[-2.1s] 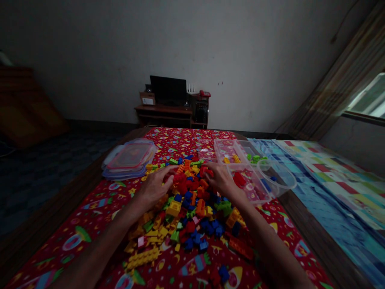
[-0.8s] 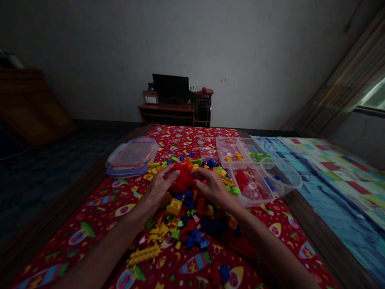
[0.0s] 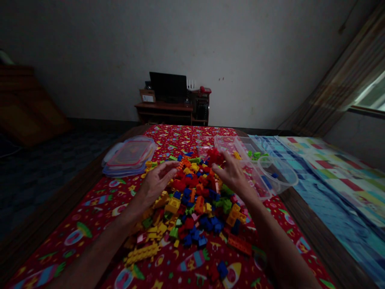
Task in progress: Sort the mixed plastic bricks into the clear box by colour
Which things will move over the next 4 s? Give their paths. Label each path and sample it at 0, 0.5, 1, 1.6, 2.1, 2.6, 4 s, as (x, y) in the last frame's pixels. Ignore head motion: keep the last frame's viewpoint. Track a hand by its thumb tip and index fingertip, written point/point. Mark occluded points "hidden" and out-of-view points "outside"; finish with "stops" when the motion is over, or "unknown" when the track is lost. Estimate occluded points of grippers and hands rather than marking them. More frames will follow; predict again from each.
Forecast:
bunch of red bricks: (215, 158) (245, 167) (244, 174) stops
yellow studded brick: hidden hidden (204, 169) (205, 170) (204, 171) (202, 172) (230, 144)
left hand: (179, 170)/(179, 164) (177, 186)/(183, 180) (177, 184)/(183, 176) (181, 181)/(182, 167) (183, 182)/(183, 176) (165, 199)/(168, 200) (166, 187)/(169, 179)
right hand: (213, 166)/(214, 161) (244, 162)/(243, 160) (225, 177)/(221, 177) (208, 174)/(206, 174) (204, 174)/(206, 171) (203, 174)/(203, 173) (232, 148)/(230, 144)

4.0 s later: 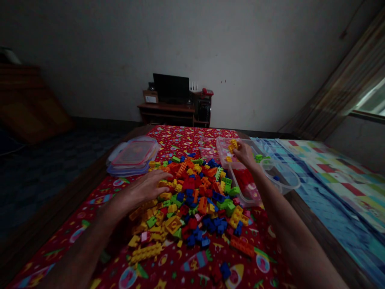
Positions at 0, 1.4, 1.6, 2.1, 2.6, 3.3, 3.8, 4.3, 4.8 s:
yellow studded brick: (233, 146) (236, 154) stops
small bunch of red bricks: (189, 183) (189, 180) (189, 180) (193, 183) (222, 163) (233, 169) (241, 173) stops
orange studded bricks: hidden hidden hidden hidden hidden (185, 169) (185, 171) (190, 175) (195, 177)
left hand: (170, 188)/(173, 180) (182, 179)/(184, 182) (183, 179)/(185, 182) (187, 182)/(188, 186) (186, 179)/(188, 182) (177, 176)/(179, 173) (185, 179)/(187, 177) (189, 178)/(185, 169) (192, 185)/(194, 174)
right hand: (235, 150)/(232, 146) (201, 188)/(196, 183) (202, 189)/(195, 179) (194, 190)/(190, 178) (221, 167)/(220, 159) (229, 168)/(226, 166) (214, 182)/(210, 180) (210, 186)/(208, 187) (203, 179)/(199, 176)

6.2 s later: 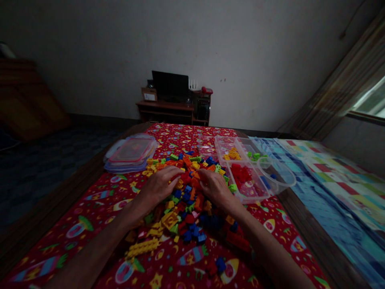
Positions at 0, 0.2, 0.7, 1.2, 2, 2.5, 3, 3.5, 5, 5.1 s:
orange studded bricks: (192, 176) (194, 178) (203, 170) (214, 140) (209, 150) (209, 150) (209, 150) (209, 150) hidden hidden
small bunch of orange bricks: hidden hidden hidden hidden (187, 178) (187, 178) (193, 182) (194, 184) (209, 149) (209, 149)
left hand: (180, 177)/(186, 175) (183, 181)/(187, 178) (194, 200)/(196, 191) (190, 193)/(195, 180) (188, 182)/(191, 164) (188, 182)/(193, 167) (193, 180)/(192, 166) (193, 179)/(194, 170) (226, 274)/(237, 271) (217, 242)/(223, 239)
right hand: (200, 182)/(196, 175) (196, 188)/(192, 177) (208, 176)/(199, 165) (221, 142)/(216, 135) (215, 175)/(211, 179) (202, 184)/(203, 185) (199, 180)/(194, 177) (197, 186)/(189, 179) (225, 159)/(219, 157) (226, 159)/(219, 157)

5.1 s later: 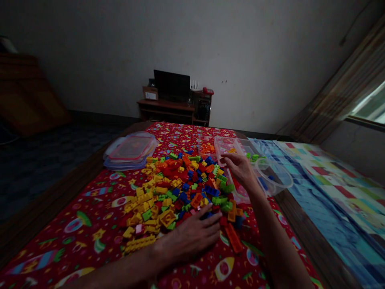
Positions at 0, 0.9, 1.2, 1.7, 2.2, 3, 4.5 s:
pile of mixed plastic bricks: (180, 194) (183, 194) (183, 190) (184, 196) (183, 193) (182, 191) (174, 200)
left hand: (213, 241)/(219, 238) (241, 236)/(242, 232) (226, 219)/(224, 218) (209, 177)/(205, 178) (254, 233)/(261, 232) (211, 193)/(218, 192) (184, 169)/(184, 166)
right hand: (224, 159)/(218, 157) (230, 157)/(223, 155) (228, 159)/(221, 157) (230, 159)/(222, 156) (246, 151)/(238, 147) (234, 158)/(226, 153) (199, 165)/(195, 156)

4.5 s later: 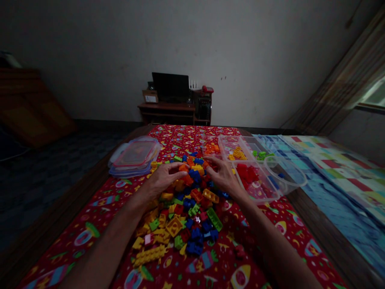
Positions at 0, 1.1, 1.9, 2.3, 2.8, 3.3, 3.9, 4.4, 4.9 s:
bunch of orange bricks: (186, 173) (193, 173) (191, 172) (200, 163) (212, 154) (211, 150) stops
left hand: (191, 173)/(190, 169) (199, 177)/(195, 171) (193, 169)/(188, 167) (190, 169)/(190, 165) (189, 172)/(192, 169) (184, 169)/(187, 168) (170, 164)/(176, 163) (178, 167)/(177, 161) (178, 164)/(177, 160)
right hand: (206, 167)/(200, 159) (202, 166)/(192, 165) (192, 181)/(187, 165) (205, 170)/(200, 159) (214, 163)/(209, 158) (212, 143)/(212, 138) (189, 165)/(186, 159) (205, 166)/(200, 155) (204, 167)/(199, 157)

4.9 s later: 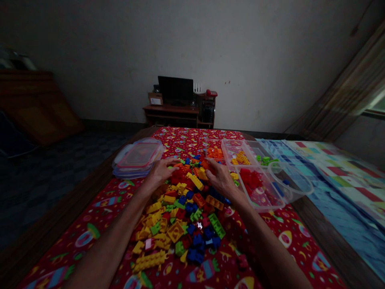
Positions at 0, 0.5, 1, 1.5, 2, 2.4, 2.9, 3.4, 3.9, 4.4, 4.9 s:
handful of orange bricks: (204, 165) (199, 170) (204, 170) (218, 145) (215, 154) stops
long yellow brick: (195, 181) (195, 181) (195, 181) (195, 181) (195, 181) (195, 181) (198, 178) (203, 176) (205, 173) (234, 151) (230, 146)
left hand: (181, 166)/(181, 162) (196, 166)/(194, 164) (179, 154)/(182, 154) (175, 156)/(181, 156) (169, 154)/(176, 154) (182, 175)/(188, 169) (192, 179)/(197, 176) (197, 177)/(198, 176) (196, 174)/(197, 174) (185, 186)/(189, 181) (185, 185)/(189, 183)
right hand: (207, 171)/(202, 161) (198, 171)/(199, 166) (206, 173)/(201, 167) (221, 147)/(219, 149) (217, 145)/(216, 140) (209, 171)/(205, 168) (209, 182)/(203, 175) (206, 176)/(199, 170) (215, 172)/(209, 167) (237, 148)/(238, 143) (209, 175)/(206, 175)

